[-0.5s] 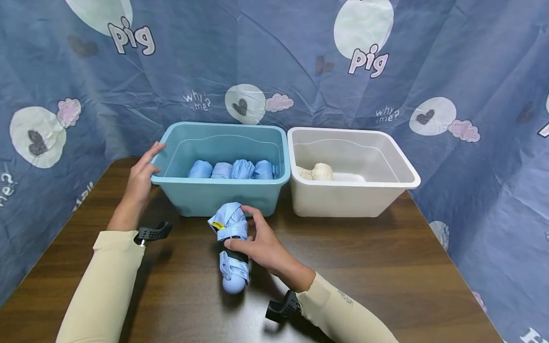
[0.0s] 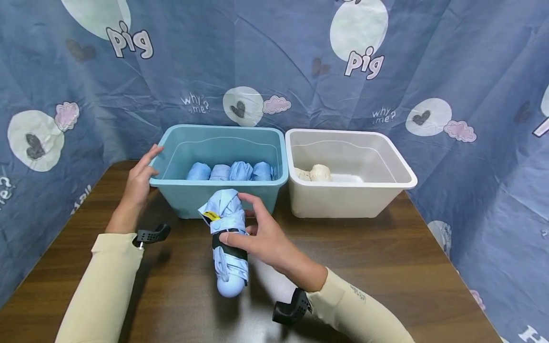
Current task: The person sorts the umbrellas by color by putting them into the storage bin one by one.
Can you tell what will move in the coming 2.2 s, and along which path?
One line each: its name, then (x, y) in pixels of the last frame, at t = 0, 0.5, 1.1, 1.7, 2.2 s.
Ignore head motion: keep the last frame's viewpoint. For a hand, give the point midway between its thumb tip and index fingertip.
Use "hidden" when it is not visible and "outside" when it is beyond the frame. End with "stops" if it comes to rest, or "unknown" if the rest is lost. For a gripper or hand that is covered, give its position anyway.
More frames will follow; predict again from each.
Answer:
light blue folded umbrella with black strap: (227, 241) (226, 209) (228, 151) (234, 154) (236, 161)
right hand: (222, 214) (220, 180) (225, 131) (231, 138) (232, 149)

